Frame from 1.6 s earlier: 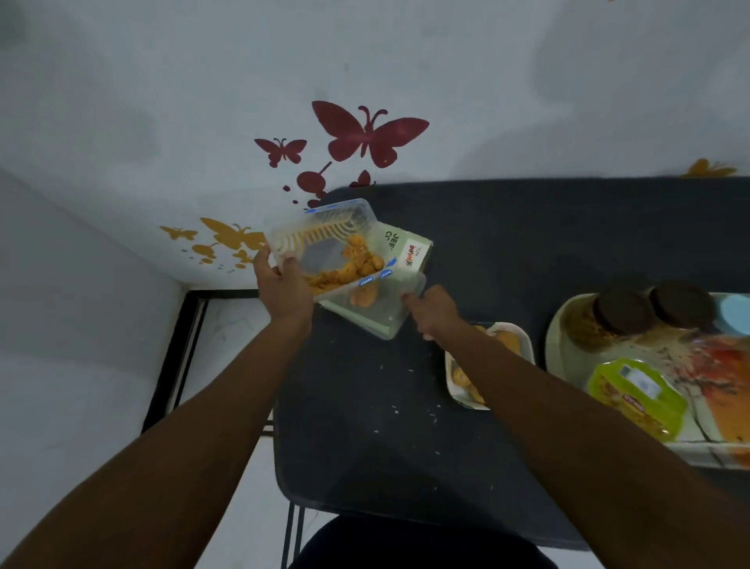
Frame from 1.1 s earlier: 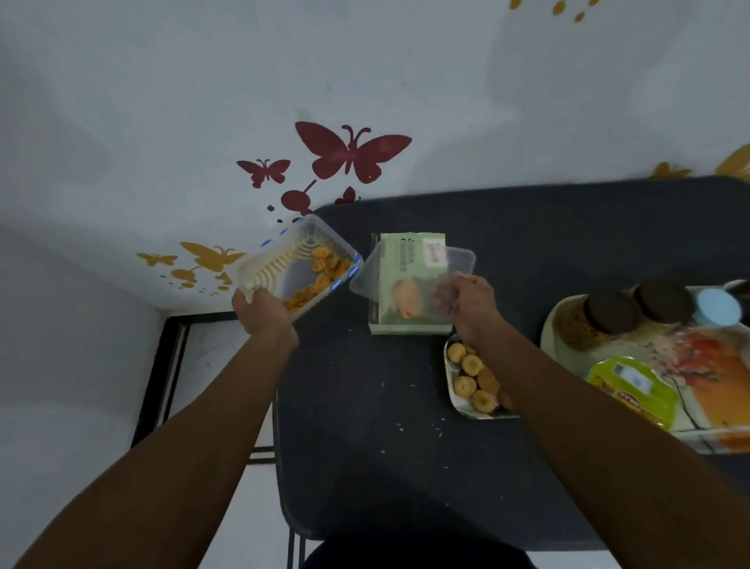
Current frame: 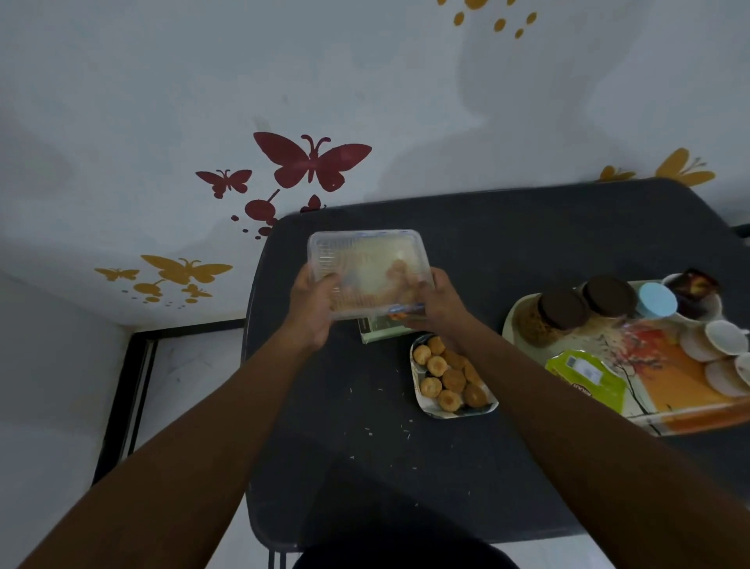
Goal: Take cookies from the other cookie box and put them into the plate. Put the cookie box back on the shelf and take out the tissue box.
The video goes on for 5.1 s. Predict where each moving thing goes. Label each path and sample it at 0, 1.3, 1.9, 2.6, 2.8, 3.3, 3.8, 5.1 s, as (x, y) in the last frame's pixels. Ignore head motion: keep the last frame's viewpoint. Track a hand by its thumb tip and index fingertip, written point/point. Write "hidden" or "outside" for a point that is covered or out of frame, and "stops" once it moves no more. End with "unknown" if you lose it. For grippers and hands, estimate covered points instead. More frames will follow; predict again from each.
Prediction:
clear plastic cookie container: (369, 278) (474, 274) (445, 286) (442, 250) (432, 267) (411, 303) hidden hidden
clear plastic container lid: (369, 271) (478, 266) (447, 280) (443, 244) (433, 262) (412, 298) hidden hidden
green Jeera Cookies box: (387, 326) (396, 281) (366, 286) (338, 304) (340, 305) (333, 315) (388, 291) outside
left hand: (342, 279)/(338, 262) (401, 315)/(394, 305) (364, 326)/(350, 292) (305, 333)/(309, 327) (304, 322)/(300, 287) (293, 302)/(290, 311) (349, 266)/(341, 268) outside
right hand: (406, 269)/(413, 272) (500, 262)/(524, 277) (463, 262)/(493, 272) (464, 229)/(488, 240) (452, 242)/(474, 252) (427, 272)/(430, 294) (420, 277)/(429, 282) outside

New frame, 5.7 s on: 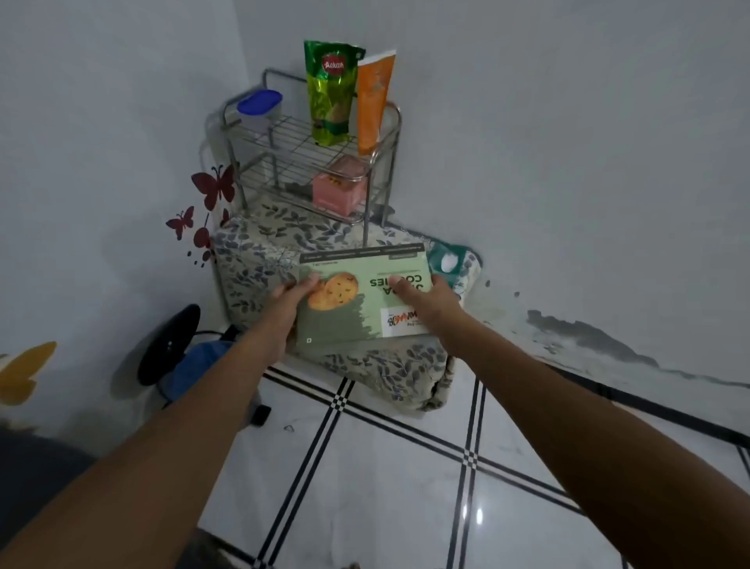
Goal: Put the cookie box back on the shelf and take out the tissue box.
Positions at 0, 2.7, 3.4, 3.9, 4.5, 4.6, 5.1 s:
green Jeera Cookies box: (363, 297) (277, 166) stops
teal Premier tissue box: (445, 260) (445, 260) (445, 260) (444, 266) (434, 284) (433, 277) (432, 225)
left hand: (321, 275)/(315, 282) (262, 170)/(262, 172) (368, 222)/(371, 224) (430, 230)/(430, 236) (435, 257)/(429, 266) (433, 250)/(427, 257) (429, 201)/(428, 200)
right hand: (392, 278)/(412, 278) (281, 173)/(285, 180) (396, 216)/(393, 216) (446, 237)/(453, 244) (449, 262)/(458, 267) (449, 256)/(459, 258) (448, 201)/(454, 201)

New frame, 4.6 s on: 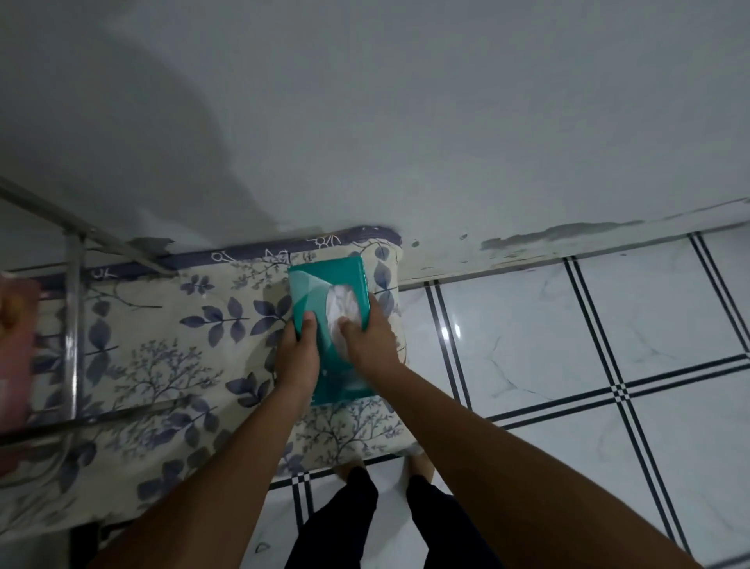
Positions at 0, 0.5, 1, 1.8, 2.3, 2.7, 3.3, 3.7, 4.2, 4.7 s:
teal Premier tissue box: (333, 328) (270, 357) hidden hidden hidden hidden hidden hidden hidden hidden
left hand: (305, 314)/(302, 313) (206, 409)/(201, 365) unknown
right hand: (345, 318)/(363, 292) (274, 382)/(292, 310) unknown

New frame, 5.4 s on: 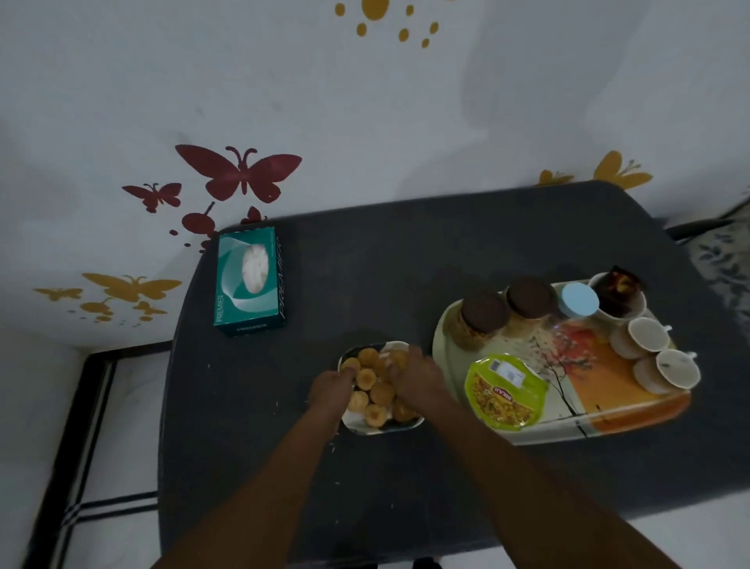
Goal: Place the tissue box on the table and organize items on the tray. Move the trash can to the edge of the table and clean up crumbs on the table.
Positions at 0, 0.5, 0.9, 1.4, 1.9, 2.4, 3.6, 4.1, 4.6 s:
white square plate of cookies: (380, 388) (440, 350) (585, 373) (604, 378) (587, 381) (593, 378) stops
left hand: (351, 369)/(355, 382) (381, 318)/(399, 345) (549, 332)/(537, 340) (582, 336)/(581, 354) (574, 339)/(556, 357) (742, 247)/outside outside outside (665, 270)/(643, 269)
right hand: (392, 363)/(410, 353) (459, 324)/(479, 302) (600, 338)/(609, 322) (615, 348)/(610, 319) (609, 358)/(607, 331) outside/(742, 260) outside outside (712, 277)/(720, 274)

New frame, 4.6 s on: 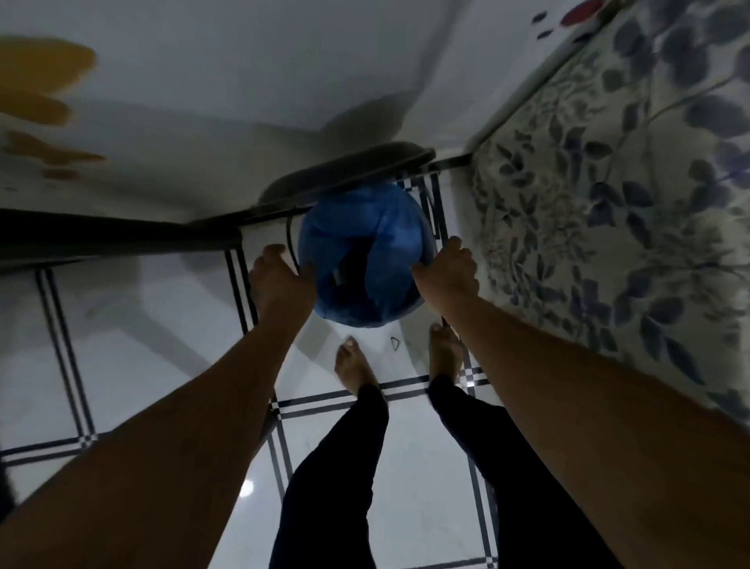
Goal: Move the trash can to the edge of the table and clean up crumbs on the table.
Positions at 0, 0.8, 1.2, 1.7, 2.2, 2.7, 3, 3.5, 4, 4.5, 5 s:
pedal trash can with blue liner: (364, 255) (376, 267) (409, 314) outside hidden hidden hidden outside outside outside outside
left hand: (308, 261)/(281, 252) (321, 277)/(315, 277) (317, 347)/(303, 366) unknown
right hand: (414, 264)/(450, 245) (444, 260)/(449, 260) (480, 307)/(529, 290) unknown

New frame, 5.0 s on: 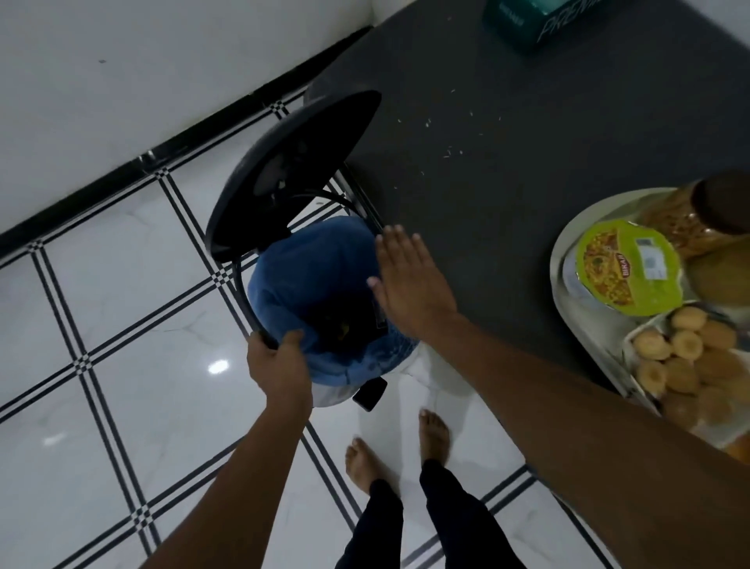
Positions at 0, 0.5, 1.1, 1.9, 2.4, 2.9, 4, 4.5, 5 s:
pedal trash can with blue liner: (329, 305) (335, 349) (425, 449) (344, 399) (306, 280) (307, 223) (307, 216) (308, 215) (284, 194)
left hand: (296, 334)/(284, 337) (299, 378)/(288, 382) (381, 485)/(374, 499) (299, 429)/(288, 430) (252, 303)/(246, 303) (278, 255)/(270, 250) (285, 242)/(275, 235) (285, 242)/(274, 237) (250, 219)/(241, 215)
right hand: (373, 274)/(386, 236) (398, 328)/(393, 295) (542, 397)/(550, 354) (370, 381)/(385, 324) (349, 230)/(370, 190) (429, 117)/(467, 86) (387, 96)/(420, 74) (323, 159)/(349, 122) (327, 150)/(337, 115)

